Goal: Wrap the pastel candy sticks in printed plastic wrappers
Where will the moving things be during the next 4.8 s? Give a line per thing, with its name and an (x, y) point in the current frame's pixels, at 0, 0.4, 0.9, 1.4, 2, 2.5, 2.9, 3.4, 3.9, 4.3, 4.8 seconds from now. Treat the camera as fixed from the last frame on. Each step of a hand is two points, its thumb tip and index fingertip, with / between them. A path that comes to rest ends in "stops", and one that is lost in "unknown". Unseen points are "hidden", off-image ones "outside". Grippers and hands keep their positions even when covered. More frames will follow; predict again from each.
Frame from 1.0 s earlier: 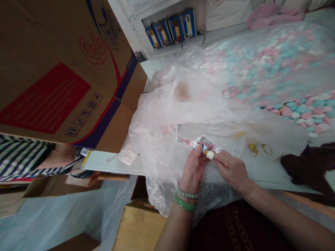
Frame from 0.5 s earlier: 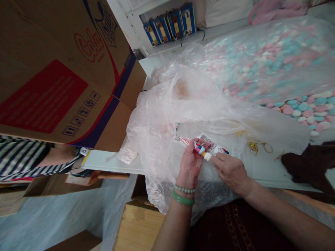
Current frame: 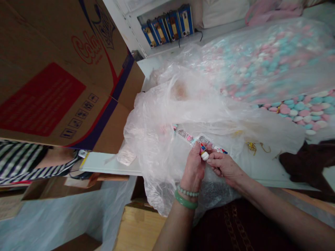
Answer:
pastel candy stick with white end: (203, 153) (200, 151) (202, 152) (202, 153) (203, 152) (204, 153) (205, 151) (200, 150) (198, 150) (199, 151) (196, 153)
printed plastic wrapper: (191, 139) (189, 141) (192, 144) (191, 145) (192, 144) (194, 144) (196, 144) (191, 144) (190, 143) (190, 144) (190, 149)
left hand: (198, 141)/(206, 146) (189, 137)/(192, 138) (196, 142)/(198, 144) (195, 141)/(195, 143) (195, 140)/(200, 143) (203, 143)/(204, 146) (206, 144)/(209, 148) (197, 141)/(199, 144) (195, 142)/(200, 146) (195, 144)/(202, 146) (188, 140)/(192, 144)
right hand: (208, 161)/(212, 164) (209, 161)/(213, 164) (211, 162)/(215, 164) (210, 162)/(214, 164) (212, 160)/(213, 166) (210, 158)/(219, 167) (210, 155)/(217, 166) (212, 161)/(213, 165) (205, 157)/(208, 160) (207, 158)/(206, 162) (209, 162)/(212, 167)

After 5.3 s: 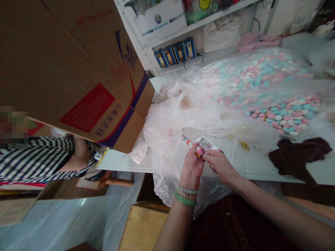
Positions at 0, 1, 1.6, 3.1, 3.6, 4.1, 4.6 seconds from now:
pastel candy stick with white end: (198, 150) (198, 144) (195, 144) (212, 141) stops
printed plastic wrapper: (192, 145) (197, 144) (194, 143) (213, 140) (211, 143) stops
gold twist tie: hidden hidden hidden (245, 145) (238, 155) (213, 153) (211, 155)
left hand: (196, 142)/(197, 146) (211, 153)/(211, 160) (205, 147)/(207, 149) (212, 152)/(211, 156) (209, 154)/(210, 157) (212, 152)/(211, 160) (212, 152)/(211, 159)
right hand: (203, 157)/(205, 162) (214, 152)/(211, 153) (212, 159)/(207, 157) (248, 149)/(246, 150) (241, 156)/(242, 161) (214, 154)/(215, 158) (214, 155)/(213, 160)

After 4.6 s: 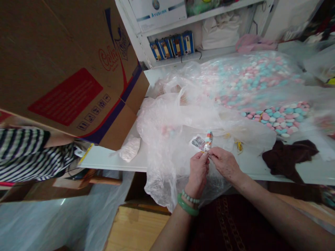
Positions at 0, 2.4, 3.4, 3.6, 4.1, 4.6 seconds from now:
pastel candy stick with white end: (208, 142) (200, 155) (199, 152) (195, 157) (181, 165) (128, 191)
printed plastic wrapper: (208, 142) (199, 154) (198, 152) (194, 156) (180, 164) (128, 190)
gold twist tie: (208, 154) hidden (210, 151) (207, 161) (198, 178) (139, 200)
left hand: (210, 151)/(208, 158) (210, 167)/(214, 165) (204, 170)/(199, 166) (188, 163)/(196, 168) (190, 164)/(184, 159) (137, 188)/(131, 186)
right hand: (212, 155)/(210, 160) (205, 161)/(208, 163) (206, 156)/(211, 157) (203, 167)/(208, 170) (199, 173)/(200, 181) (209, 150)/(209, 153)

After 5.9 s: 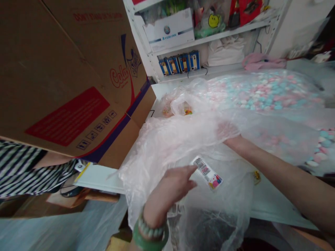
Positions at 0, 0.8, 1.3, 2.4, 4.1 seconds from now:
large translucent plastic bag: (195, 143) (194, 147) (197, 150) (199, 153) (204, 142)
left hand: (192, 183)/(197, 170) (175, 128)/(175, 131) (202, 163)/(206, 159) (269, 216)/(261, 191) (237, 176)/(236, 178)
right hand: (212, 131)/(213, 126) (220, 185)/(210, 175) (226, 160)/(221, 162) (269, 211)/(271, 219) (229, 154)/(221, 154)

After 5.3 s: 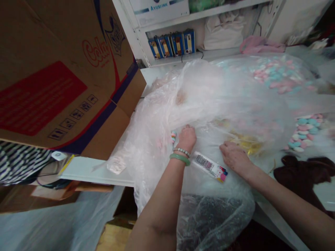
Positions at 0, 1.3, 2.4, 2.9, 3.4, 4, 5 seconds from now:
pastel candy stick with blue end: (173, 137) (170, 144) (212, 140) (212, 146) (209, 144) (212, 142) (210, 145)
left hand: (193, 132)/(196, 129) (158, 163)/(158, 160) (203, 163)/(192, 162) (194, 159)/(193, 165) (187, 155)/(187, 157) (200, 152)/(200, 156) (193, 150)/(191, 156)
right hand: (225, 152)/(223, 154) (168, 152)/(166, 156) (229, 153)/(229, 158) (227, 161)/(232, 162) (218, 171)/(220, 165) (212, 168)/(215, 167) (209, 166)/(212, 167)

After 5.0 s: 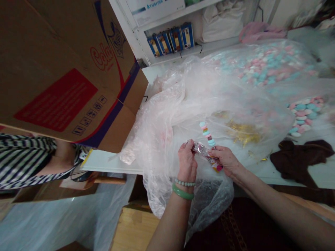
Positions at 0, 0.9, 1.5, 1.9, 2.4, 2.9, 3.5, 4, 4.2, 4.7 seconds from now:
pastel candy stick with blue end: (207, 134) (209, 131) (208, 131) (209, 130) (206, 132) (211, 126) (206, 133) (209, 129) (210, 130) (208, 148)
printed plastic wrapper: (203, 151) (199, 146) (198, 145) (199, 145) (196, 145) (197, 142) (198, 143) (198, 144) (194, 145) (186, 142)
left hand: (192, 139)/(191, 145) (202, 143)/(201, 146) (201, 143)/(202, 145) (204, 143)/(204, 147) (199, 143)/(202, 145) (196, 140)/(199, 143) (203, 142)/(204, 144) (201, 143)/(202, 145) (196, 142)/(198, 146) (187, 139)/(189, 141)
right hand: (207, 152)/(209, 153) (210, 146)/(214, 152) (208, 146)/(210, 149) (207, 146)/(212, 150) (207, 147)/(209, 151) (210, 141)/(214, 147) (205, 153)/(207, 154) (208, 142)/(214, 150) (217, 142)/(218, 151) (225, 159)/(218, 158)

